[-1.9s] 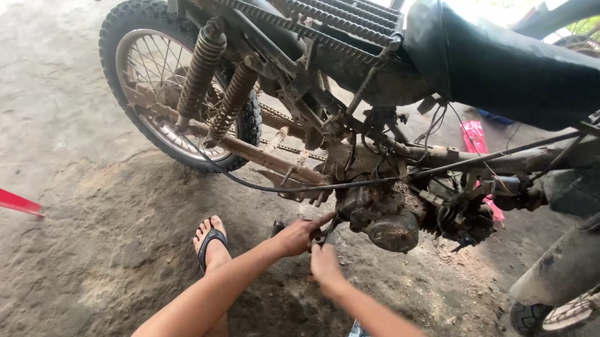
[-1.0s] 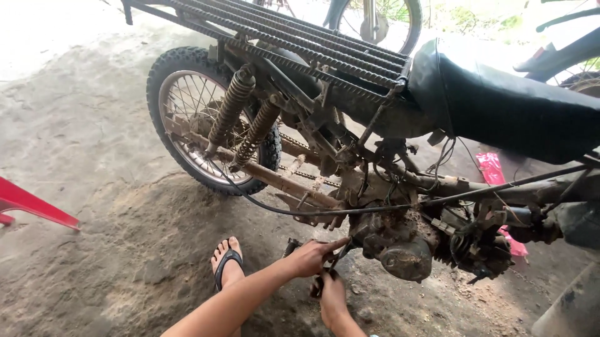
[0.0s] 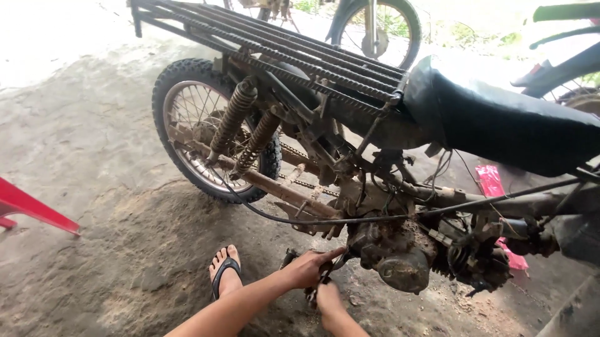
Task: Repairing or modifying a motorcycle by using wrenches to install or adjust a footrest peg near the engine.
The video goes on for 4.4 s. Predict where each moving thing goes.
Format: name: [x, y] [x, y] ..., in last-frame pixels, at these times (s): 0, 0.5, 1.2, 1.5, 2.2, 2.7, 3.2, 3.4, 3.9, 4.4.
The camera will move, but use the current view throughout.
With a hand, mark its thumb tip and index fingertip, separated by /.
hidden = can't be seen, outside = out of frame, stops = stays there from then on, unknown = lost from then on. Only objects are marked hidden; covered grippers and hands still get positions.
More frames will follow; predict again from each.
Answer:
silver open-end wrench: [330, 271] [334, 271] [349, 264] [332, 263] [366, 255] [351, 267] [364, 261] [373, 240] [342, 271] [363, 268]
left hand: [324, 269]/[347, 248] [327, 269]/[350, 249] [322, 262]/[347, 240] [321, 263]/[347, 243] [328, 260]/[346, 242] [332, 263]/[348, 240] [335, 263]/[348, 244] [327, 264]/[347, 235] [331, 262]/[349, 242] [334, 264]/[349, 244]
right hand: [323, 285]/[314, 284] [327, 276]/[315, 281] [344, 277]/[337, 282] [322, 277]/[313, 281] [368, 264]/[357, 264] [354, 283]/[362, 277] [369, 271]/[371, 285] [392, 235]/[386, 247] [332, 296]/[331, 296] [375, 273]/[378, 264]

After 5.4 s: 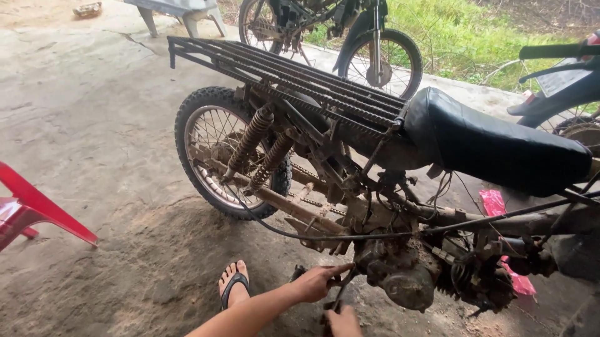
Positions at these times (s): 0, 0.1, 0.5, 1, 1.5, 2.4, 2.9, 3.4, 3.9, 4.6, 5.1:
silver open-end wrench: [342, 291] [351, 291] [369, 275] [373, 271] [340, 293] [350, 289] [347, 290] [376, 265] [352, 292] [344, 290] [370, 281]
right hand: [329, 312]/[327, 313] [345, 313]/[352, 310] [380, 274]/[379, 283] [387, 271]/[387, 282] [328, 314]/[325, 312] [343, 312]/[342, 320] [344, 306]/[359, 297] [392, 257]/[382, 264] [343, 313]/[343, 319] [327, 309]/[332, 308] [385, 288]/[374, 294]

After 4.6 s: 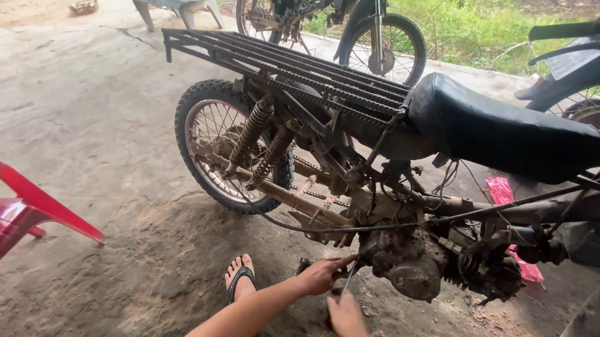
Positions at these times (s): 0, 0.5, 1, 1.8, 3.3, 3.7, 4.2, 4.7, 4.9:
silver open-end wrench: [348, 283] [373, 274] [380, 261] [380, 259] [343, 282] [373, 267] [346, 285] [381, 259] [381, 254]
right hand: [331, 302]/[336, 300] [389, 281]/[378, 287] [395, 265]/[385, 273] [396, 256]/[392, 264] [327, 301]/[322, 305] [382, 274]/[379, 281] [336, 302]/[343, 291] [400, 258]/[400, 268] [401, 252]/[394, 262]

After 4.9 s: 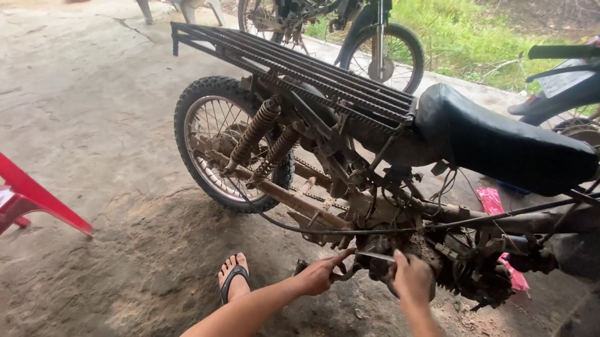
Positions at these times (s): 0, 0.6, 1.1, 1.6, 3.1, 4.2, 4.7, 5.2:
silver open-end wrench: [379, 256] [376, 265] [340, 285] [380, 258] [380, 255] [351, 286] [379, 254] [339, 289]
left hand: [333, 276]/[354, 248] [339, 273]/[357, 254] [338, 277]/[358, 258] [336, 279]/[357, 251] [337, 273]/[355, 256] [335, 276]/[355, 256] [338, 274]/[354, 254] [335, 276]/[354, 262]
right hand: [399, 255]/[391, 264] [387, 268]/[381, 277] [327, 305]/[327, 309] [396, 253]/[389, 260] [400, 247]/[396, 254] [346, 307]/[362, 291] [401, 249]/[394, 254] [328, 312]/[327, 311]

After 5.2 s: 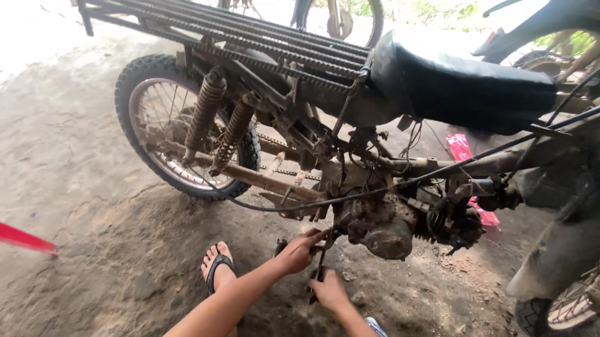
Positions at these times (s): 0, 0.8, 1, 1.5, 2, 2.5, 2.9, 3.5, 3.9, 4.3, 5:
silver open-end wrench: [322, 259] [326, 259] [348, 236] [323, 261] [348, 229] [315, 259] [328, 256] [317, 260] [352, 221] [315, 259] [320, 257]
right hand: [313, 284]/[313, 283] [318, 284]/[318, 285] [355, 240]/[359, 252] [317, 276]/[315, 272] [362, 223]/[363, 233] [305, 281]/[300, 283] [321, 280]/[322, 284] [306, 282]/[307, 271] [372, 212]/[365, 211] [301, 292]/[303, 277] [313, 282]/[310, 270]

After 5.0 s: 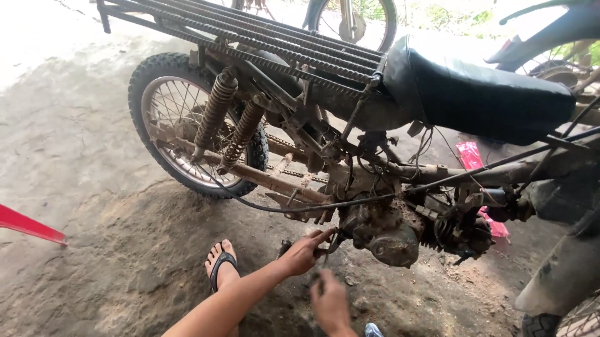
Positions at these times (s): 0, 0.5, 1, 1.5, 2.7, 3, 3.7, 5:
silver open-end wrench: [325, 261] [322, 257] [357, 226] [354, 277] [331, 296] [332, 296] [331, 294] [328, 291]
left hand: [325, 252]/[335, 228] [315, 249]/[333, 230] [324, 253]/[337, 231] [321, 237]/[320, 235] [328, 229]/[319, 239] [326, 225]/[321, 232] [329, 228]/[324, 241] [323, 233]/[318, 239]
right hand: [317, 286]/[315, 273] [309, 285]/[310, 267] [376, 216]/[373, 215] [370, 275]/[368, 264] [327, 299]/[324, 298] [328, 300]/[325, 300] [327, 301]/[323, 299] [323, 300]/[320, 299]

